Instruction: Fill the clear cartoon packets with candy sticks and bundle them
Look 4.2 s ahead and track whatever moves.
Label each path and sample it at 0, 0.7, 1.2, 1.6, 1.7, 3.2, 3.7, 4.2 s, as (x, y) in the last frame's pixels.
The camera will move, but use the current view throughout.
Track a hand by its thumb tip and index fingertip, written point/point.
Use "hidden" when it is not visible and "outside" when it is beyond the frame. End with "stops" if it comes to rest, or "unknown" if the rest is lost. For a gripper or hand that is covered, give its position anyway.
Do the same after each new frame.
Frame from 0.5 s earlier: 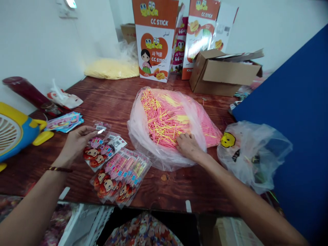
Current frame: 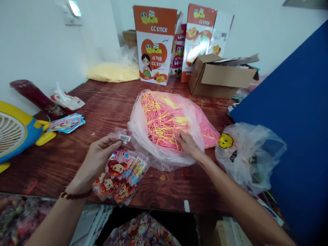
clear cartoon packet: (118, 159) (144, 171) (147, 173) (148, 173) (147, 174) (156, 169) stops
bunch of pink candy sticks: hidden (176, 139) (176, 142) (175, 138) (176, 138) (173, 143) (192, 134) (176, 142)
left hand: (123, 143)/(121, 141) (149, 155)/(148, 154) (152, 157)/(151, 155) (152, 158)/(151, 156) (152, 157)/(151, 155) (167, 153)/(164, 158) (165, 154)/(163, 162) (165, 153)/(164, 159)
right hand: (176, 138)/(178, 140) (174, 134)/(177, 136) (172, 140)/(175, 138) (172, 136)/(175, 139) (172, 139)/(172, 137) (171, 147)/(175, 149) (191, 129)/(189, 127) (175, 138)/(172, 137)

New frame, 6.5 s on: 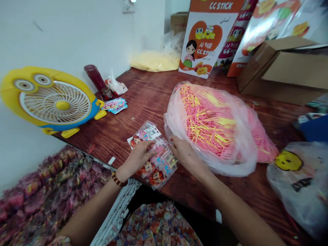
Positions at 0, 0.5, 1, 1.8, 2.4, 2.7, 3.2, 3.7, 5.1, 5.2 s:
clear cartoon packet: (143, 135) (145, 136) (151, 141) (169, 155) (187, 164) (188, 163) (191, 162) (196, 160) (214, 152) (214, 152)
bunch of pink candy sticks: hidden hidden hidden hidden (222, 147) (221, 145) (227, 138) (230, 139) (249, 129) (249, 128)
left hand: (157, 152)/(157, 146) (148, 129)/(142, 129) unknown
right hand: (172, 146)/(169, 144) (214, 140)/(209, 139) (213, 145)/(212, 147) (218, 145)/(214, 145) (216, 144)/(219, 143) (215, 144)/(218, 143) (219, 142)/(217, 140) (223, 143)/(222, 143) (241, 127)/(230, 127) (243, 128)/(234, 125)

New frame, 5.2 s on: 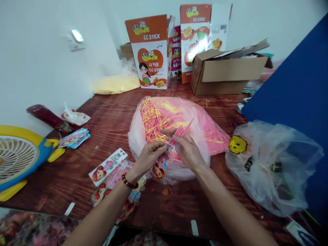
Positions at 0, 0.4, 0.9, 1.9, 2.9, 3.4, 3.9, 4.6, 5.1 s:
clear cartoon packet: (162, 163) (162, 156) (157, 153) (136, 158) (130, 170) (133, 170) (133, 170) (134, 168) (130, 173)
bunch of pink candy sticks: (179, 133) (166, 148) (160, 147) (140, 153) hidden hidden hidden hidden hidden
left hand: (169, 146)/(168, 154) (168, 141)/(169, 144) (161, 139)/(163, 137) (137, 145)/(139, 141) (142, 160)/(144, 163) (143, 160)/(146, 160) (143, 160)/(145, 160) (139, 160)/(142, 160) (141, 163)/(144, 162)
right hand: (174, 134)/(169, 133) (171, 129)/(163, 127) (169, 123)/(158, 124) (144, 146)/(150, 150) (144, 143)/(151, 150) (146, 147)/(148, 153) (149, 149)/(152, 153) (149, 150)/(153, 155) (140, 146)/(144, 149)

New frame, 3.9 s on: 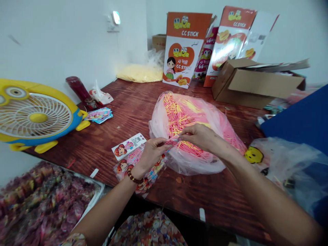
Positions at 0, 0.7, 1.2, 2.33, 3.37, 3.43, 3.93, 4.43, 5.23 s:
clear cartoon packet: (164, 152) (165, 150) (166, 153) (134, 154) (139, 166) stops
clear cartoon packet: (129, 146) (129, 146) (129, 146) hidden (130, 146) (131, 146) (125, 144) (126, 143) (140, 145)
left hand: (173, 145)/(174, 147) (170, 145)/(172, 146) (174, 147)/(174, 148) (141, 145)/(138, 146) (130, 139)/(128, 139) (133, 139)/(130, 138) (134, 137)/(129, 136) (136, 135)/(129, 135) (148, 134)/(145, 130)
right hand: (180, 137)/(181, 142) (180, 138)/(182, 143) (179, 132)/(180, 135) (192, 132)/(196, 138) (199, 132)/(203, 137) (200, 132)/(204, 137) (207, 135)/(210, 139) (202, 143)/(203, 143) (202, 143)/(201, 143)

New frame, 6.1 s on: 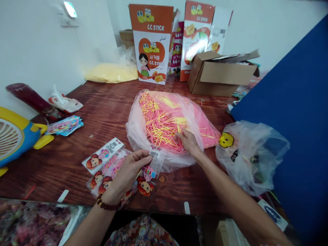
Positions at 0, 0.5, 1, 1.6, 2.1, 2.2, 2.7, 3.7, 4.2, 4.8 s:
clear cartoon packet: (149, 174) (150, 170) (156, 165) (157, 174) (152, 170) (153, 169) (155, 165) (154, 157) (155, 147) (150, 141)
bunch of yellow candy sticks: (179, 130) (180, 135) hidden hidden (179, 129) (180, 127) (175, 127) (170, 128) (162, 133) (156, 137)
left hand: (153, 158)/(152, 156) (157, 155)/(153, 156) (166, 150)/(161, 156) (162, 161)/(157, 172) (158, 157)/(156, 163) (159, 155)/(157, 163) (161, 153)/(161, 157) (162, 146)/(163, 148) (164, 136)/(165, 137) (155, 135)/(160, 132)
right hand: (177, 131)/(180, 136) (175, 137)/(175, 137) (169, 144)/(173, 146) (176, 139)/(174, 142) (176, 135)/(174, 135) (178, 131)/(177, 130) (172, 126)/(171, 126) (164, 132)/(159, 133) (166, 126)/(160, 124) (170, 132)/(170, 135)

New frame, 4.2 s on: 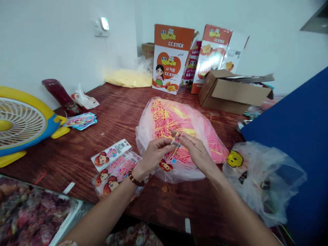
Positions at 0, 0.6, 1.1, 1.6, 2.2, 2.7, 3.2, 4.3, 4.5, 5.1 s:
clear cartoon packet: (170, 156) (167, 150) (146, 162) (118, 177) (123, 177) stops
clear cartoon packet: (111, 154) (111, 154) (111, 154) (111, 154) (112, 153) (111, 153) (105, 149) (164, 172) (162, 173) (162, 175)
bunch of pink candy sticks: hidden hidden hidden hidden hidden hidden hidden (195, 141) (197, 138) (186, 149)
left hand: (175, 146)/(176, 146) (167, 143)/(172, 141) (156, 152)/(155, 148) (124, 167)/(124, 160) (118, 144)/(114, 144) (115, 143)/(113, 144) (108, 136)/(107, 136) (173, 157)/(169, 160) (173, 157)/(170, 161) (173, 159)/(167, 166)
right hand: (180, 137)/(173, 133) (182, 143)/(182, 146) (166, 141)/(167, 145) (139, 165)/(140, 167) (188, 146)/(185, 147) (185, 154)/(186, 151) (185, 153)/(186, 152) (194, 136)/(193, 136) (195, 134)/(193, 136) (181, 150)/(185, 153)

